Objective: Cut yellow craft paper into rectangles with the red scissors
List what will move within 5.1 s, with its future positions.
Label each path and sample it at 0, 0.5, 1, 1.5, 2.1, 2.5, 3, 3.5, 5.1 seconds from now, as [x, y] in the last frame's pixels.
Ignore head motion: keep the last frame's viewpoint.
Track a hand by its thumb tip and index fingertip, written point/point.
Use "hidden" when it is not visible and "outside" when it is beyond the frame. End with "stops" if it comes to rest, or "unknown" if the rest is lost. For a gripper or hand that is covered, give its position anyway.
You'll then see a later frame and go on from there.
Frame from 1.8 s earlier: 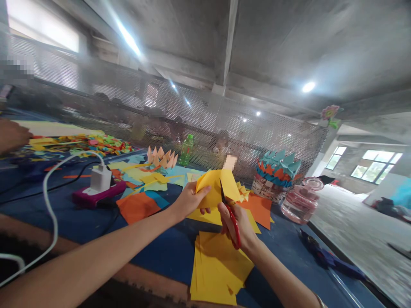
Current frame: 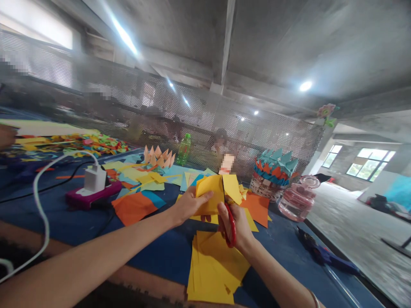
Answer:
red-handled scissors: [229, 213] [231, 214] [231, 212] [246, 202] [239, 207] [241, 208] [240, 209] [240, 211] [277, 236]
long yellow paper strip: [229, 189] [232, 190] [255, 239] stops
yellow paper rectangle: hidden hidden [209, 195] [210, 201] [213, 212] [214, 215] [213, 217] [211, 220] [209, 246]
left hand: [218, 193]/[218, 195] [220, 197]/[219, 202] [217, 192]/[215, 197] [217, 200]/[215, 203] [213, 188]/[211, 197] [213, 192]/[211, 195] [213, 191]/[212, 197] [209, 201]/[211, 196] [205, 191]/[203, 186]

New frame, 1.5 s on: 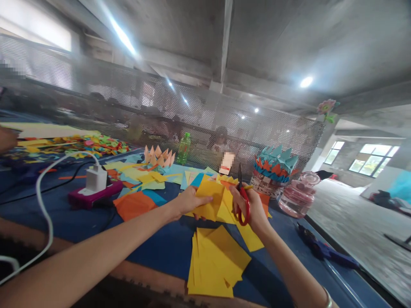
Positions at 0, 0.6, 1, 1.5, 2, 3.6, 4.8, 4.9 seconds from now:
red-handled scissors: [242, 198] [238, 204] [240, 204] [239, 206] [238, 207] [277, 232] [279, 235] [279, 235]
long yellow paper strip: [246, 228] [246, 228] [246, 228] [246, 228] [246, 228] [246, 228] [248, 181] [243, 183]
yellow paper rectangle: [209, 198] [212, 210] [213, 212] [212, 215] [211, 218] [209, 243] stops
left hand: [216, 197]/[215, 200] [212, 186]/[211, 195] [213, 190]/[211, 193] [213, 189]/[212, 195] [209, 199]/[211, 194] [204, 189]/[203, 185] stops
right hand: [230, 188]/[233, 193] [223, 202]/[229, 195] [223, 204]/[229, 197] [222, 207]/[227, 198] [220, 209]/[226, 200] [268, 216]/[270, 214] [248, 184]/[250, 186] [242, 186]/[243, 187]

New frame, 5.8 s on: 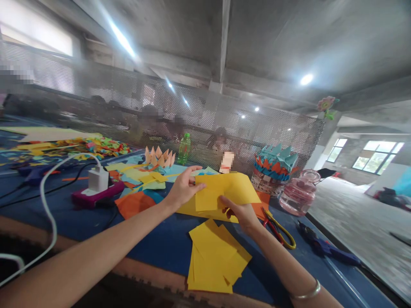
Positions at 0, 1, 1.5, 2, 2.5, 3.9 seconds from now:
long yellow paper strip: [227, 191] [232, 191] [225, 190] [221, 189] [222, 190] [218, 180]
left hand: [208, 185]/[202, 169] [212, 191]/[218, 196] [213, 201]/[220, 198] [211, 200]/[218, 200] [213, 203]/[220, 200] [209, 189]/[214, 189]
right hand: [222, 196]/[223, 198] [218, 201]/[219, 204] [219, 200]/[218, 204] [257, 182]/[263, 176] [224, 195]/[219, 194] [219, 196]/[219, 204]

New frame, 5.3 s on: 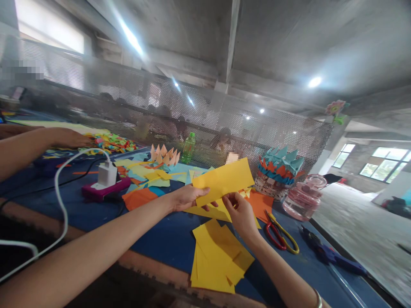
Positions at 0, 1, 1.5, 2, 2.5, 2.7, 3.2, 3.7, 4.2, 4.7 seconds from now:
red-handled scissors: [279, 232] [279, 232] [279, 232] [271, 221] [228, 203] [227, 204] [234, 206] [233, 208] stops
long yellow paper strip: [224, 181] [228, 182] [225, 179] [223, 177] [209, 163] [209, 164] [215, 170] [220, 174] stops
left hand: [213, 191]/[219, 193] [215, 191]/[220, 194] [214, 187]/[219, 192] [211, 186]/[216, 192] [199, 174]/[207, 176] [199, 173]/[205, 178] [205, 179]/[210, 187] [210, 183]/[215, 185] stops
right hand: [224, 196]/[225, 201] [222, 197]/[221, 206] [260, 186]/[256, 188] [276, 228]/[277, 220] [218, 207]/[224, 201] [219, 199]/[221, 205] [227, 199]/[223, 206] [225, 201]/[223, 207] [226, 202]/[224, 208] [223, 203]/[222, 208]

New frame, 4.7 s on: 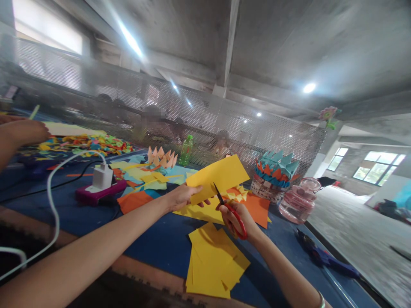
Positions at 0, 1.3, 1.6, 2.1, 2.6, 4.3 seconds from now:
long yellow paper strip: [217, 178] [223, 183] [223, 184] [224, 183] [223, 182] [228, 186]
left hand: [208, 187]/[212, 190] [212, 193]/[214, 200] [213, 194]/[214, 201] [213, 194]/[215, 200] [212, 193]/[213, 201] [214, 199]/[218, 207]

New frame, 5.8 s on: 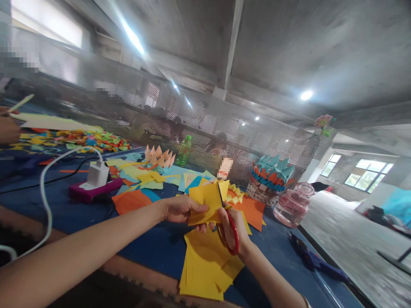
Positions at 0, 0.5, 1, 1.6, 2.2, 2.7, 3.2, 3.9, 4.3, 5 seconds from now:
red-handled scissors: [229, 224] [228, 222] [239, 212] [263, 238] hidden hidden [273, 241] stops
long yellow paper strip: [223, 190] [225, 208] [227, 229] stops
yellow paper rectangle: hidden hidden hidden hidden [224, 192] [218, 200] [219, 201] [233, 271] stops
yellow paper rectangle: [205, 204] [205, 208] [201, 195] [207, 201] [209, 207] [203, 235] [207, 253] stops
left hand: [211, 207]/[214, 220] [212, 211]/[217, 221] [208, 198]/[209, 207] [208, 209]/[210, 204] [213, 205]/[208, 217] [208, 232]/[200, 234] [213, 216]/[197, 223] [202, 194]/[199, 195] [223, 248]/[227, 239] [227, 261]/[228, 245]
right hand: [218, 207]/[212, 217] [220, 205]/[211, 212] [234, 195]/[229, 207] [254, 221]/[256, 220] [229, 201]/[231, 194] [232, 197]/[233, 194] [231, 198]/[233, 195] [223, 212]/[230, 212] [220, 219]/[227, 210] [226, 220]/[224, 206]

